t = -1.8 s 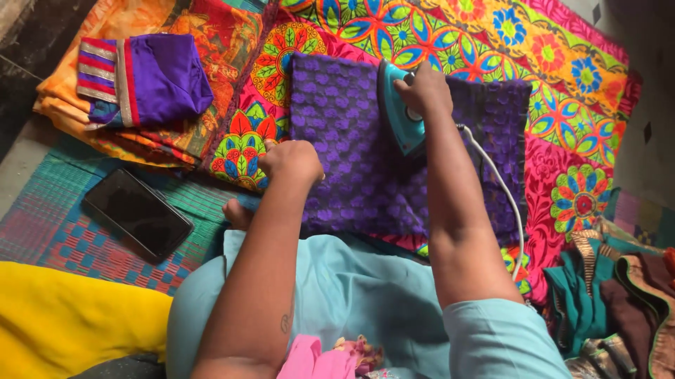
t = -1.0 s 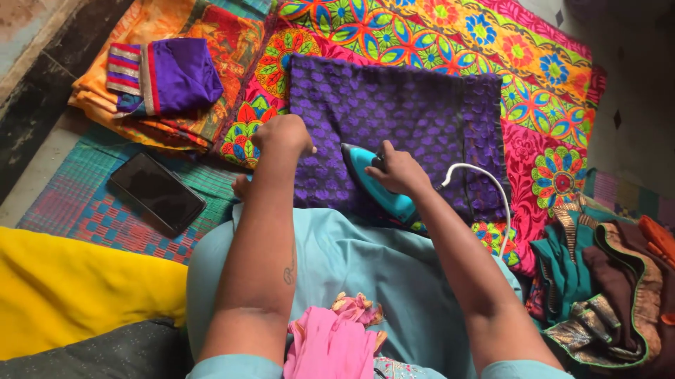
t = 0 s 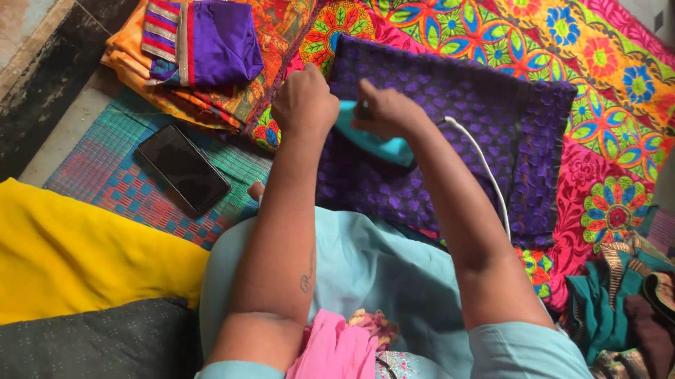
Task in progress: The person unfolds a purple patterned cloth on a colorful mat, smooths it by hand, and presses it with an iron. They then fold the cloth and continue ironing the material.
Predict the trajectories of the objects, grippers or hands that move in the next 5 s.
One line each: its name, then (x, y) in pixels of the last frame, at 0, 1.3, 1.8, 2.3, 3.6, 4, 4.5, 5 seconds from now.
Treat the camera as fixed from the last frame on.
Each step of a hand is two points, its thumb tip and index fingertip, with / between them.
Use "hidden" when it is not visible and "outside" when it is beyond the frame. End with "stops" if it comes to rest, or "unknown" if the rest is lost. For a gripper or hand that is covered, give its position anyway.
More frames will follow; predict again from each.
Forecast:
teal electric iron: (371, 134) (587, 233) (627, 243) (643, 256) (620, 241) (613, 234) (582, 220) (567, 206)
purple and black patterned cloth: (443, 142) (447, 152) (325, 84) hidden (434, 125) (459, 124) (439, 128) (440, 132)
left hand: (322, 91)/(313, 83) (371, 143)/(376, 84) outside unknown
right hand: (352, 124)/(363, 95) (613, 222)/(633, 245) (659, 236)/(667, 263) outside (645, 241)/(671, 261) (636, 235)/(662, 255) (600, 215)/(637, 225) (576, 199)/(612, 207)

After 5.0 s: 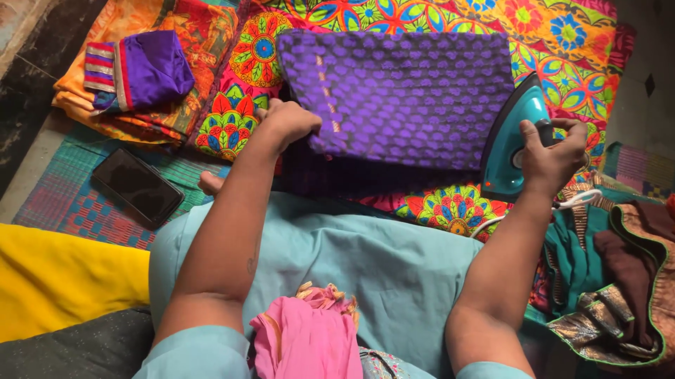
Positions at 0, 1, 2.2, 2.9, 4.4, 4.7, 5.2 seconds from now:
teal electric iron: (516, 137) (407, 153) (406, 150) (405, 148) (403, 147) (404, 150) (393, 151)
purple and black patterned cloth: (397, 105) (400, 116) (408, 123) (404, 122) (407, 134) (407, 132) (396, 104)
left hand: (320, 131)/(307, 123) (306, 114)/(279, 99) (328, 85)/(338, 74) (332, 71)/(330, 45) (347, 49)/(344, 40) (324, 43)/(314, 38) (313, 131)/(286, 107)
right hand: (521, 128)/(554, 127) (399, 136)/(419, 126) (399, 136)/(420, 127) (398, 135)/(420, 125) (397, 136)/(419, 128) (396, 138)/(419, 129) (385, 136)/(410, 126)

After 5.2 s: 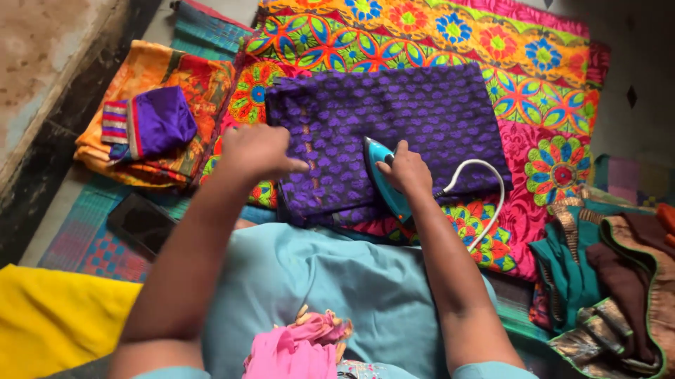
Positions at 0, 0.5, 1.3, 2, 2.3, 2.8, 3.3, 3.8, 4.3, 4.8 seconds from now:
teal electric iron: (387, 179) (392, 181) (362, 118) (357, 181) (333, 136) (310, 120) (332, 200) (445, 195) (389, 168) (379, 171)
left hand: (305, 171)/(279, 150) (318, 196)/(307, 152) (317, 191)/(309, 164) (300, 180)/(297, 167) (299, 178)/(295, 165) (289, 161)/(286, 153) (272, 148)/(266, 136) (310, 239)/(312, 213) (293, 228)/(300, 212) (331, 198)/(314, 152)
right hand: (378, 166)/(402, 154) (379, 160)/(401, 151) (345, 101)/(363, 82) (343, 169)/(364, 154) (317, 119)/(340, 106) (292, 110)/(303, 88) (325, 208)/(322, 184) (431, 185)/(451, 166) (378, 165)/(403, 146) (368, 157)/(388, 147)

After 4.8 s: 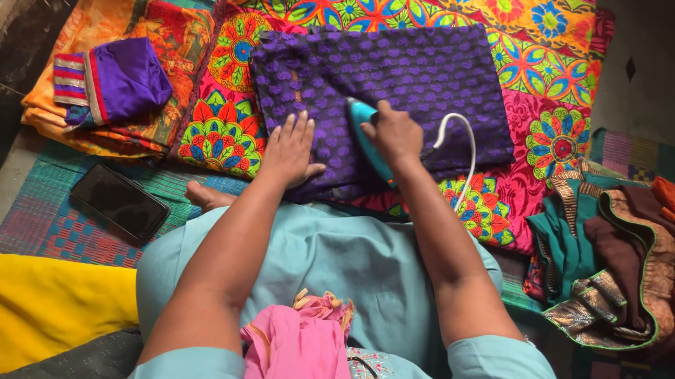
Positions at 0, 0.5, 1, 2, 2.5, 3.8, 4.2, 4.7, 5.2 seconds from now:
teal electric iron: (372, 140) (459, 145) (353, 140) (367, 59) (415, 140) (432, 88) (462, 159) (462, 127) (468, 66)
left hand: (322, 167)/(306, 118) (319, 174)/(292, 126) (311, 127)/(303, 92) (323, 126)/(301, 97) (322, 126)/(299, 95) (343, 136)/(332, 103) (343, 138)/(331, 106) (344, 137)/(332, 105) (347, 135)/(336, 101)
right hand: (362, 125)/(382, 115) (454, 122)/(480, 119) (343, 127)/(362, 115) (357, 39)/(376, 28) (401, 121)/(423, 106) (422, 65)/(446, 55) (453, 139)/(479, 130) (453, 106)/(481, 100) (464, 40)/(494, 33)

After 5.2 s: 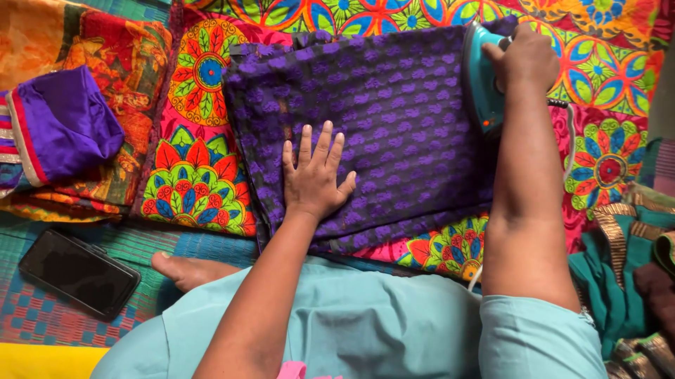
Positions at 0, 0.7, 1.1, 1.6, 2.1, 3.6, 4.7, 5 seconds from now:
teal electric iron: (486, 78) (530, 157) (517, 181) (517, 87) (485, 86) (424, 114) (426, 210) (415, 186)
left hand: (354, 173)/(339, 133) (350, 171)/(334, 133) (349, 170)/(334, 132) (354, 168)/(339, 129) (352, 169)/(338, 128) (338, 217)/(326, 175) (334, 234)/(331, 215) (333, 221)/(326, 198)
right hand: (484, 49)/(519, 40) (528, 131)/(561, 122) (510, 160)/(536, 150) (512, 60)/(546, 50) (470, 63)/(497, 46) (411, 87)/(444, 73) (409, 196)/(431, 172) (399, 167)/(426, 153)

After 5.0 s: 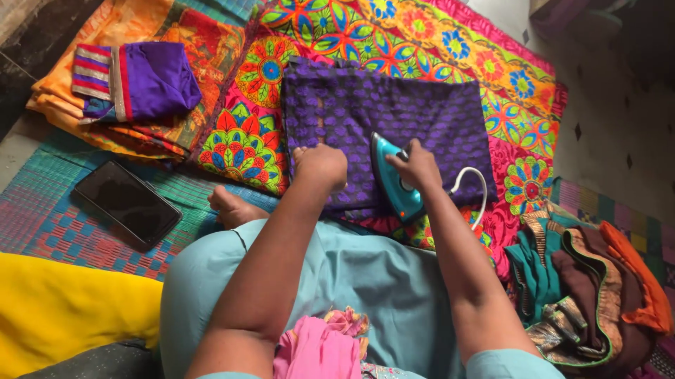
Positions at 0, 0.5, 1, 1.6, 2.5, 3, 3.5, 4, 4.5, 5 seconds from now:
teal electric iron: (398, 177) (366, 99) (368, 156) (355, 166) (330, 164) (490, 216) (629, 285) (491, 237) (515, 236) (515, 236)
left hand: (334, 183)/(329, 168) (329, 153)/(324, 141) (318, 165)/(315, 145) (305, 150)/(304, 136) (294, 124)/(292, 109) (315, 152)/(311, 137) (340, 205)/(332, 152) (338, 207)/(331, 156) stops
right hand: (386, 159)/(408, 152) (356, 80)/(377, 72) (357, 142)/(374, 124) (341, 146)/(364, 135) (311, 166)/(306, 139) (481, 213)/(499, 193) (635, 267)/(665, 276) (506, 213)/(523, 215) (481, 183)/(505, 180) (503, 157)/(507, 156)

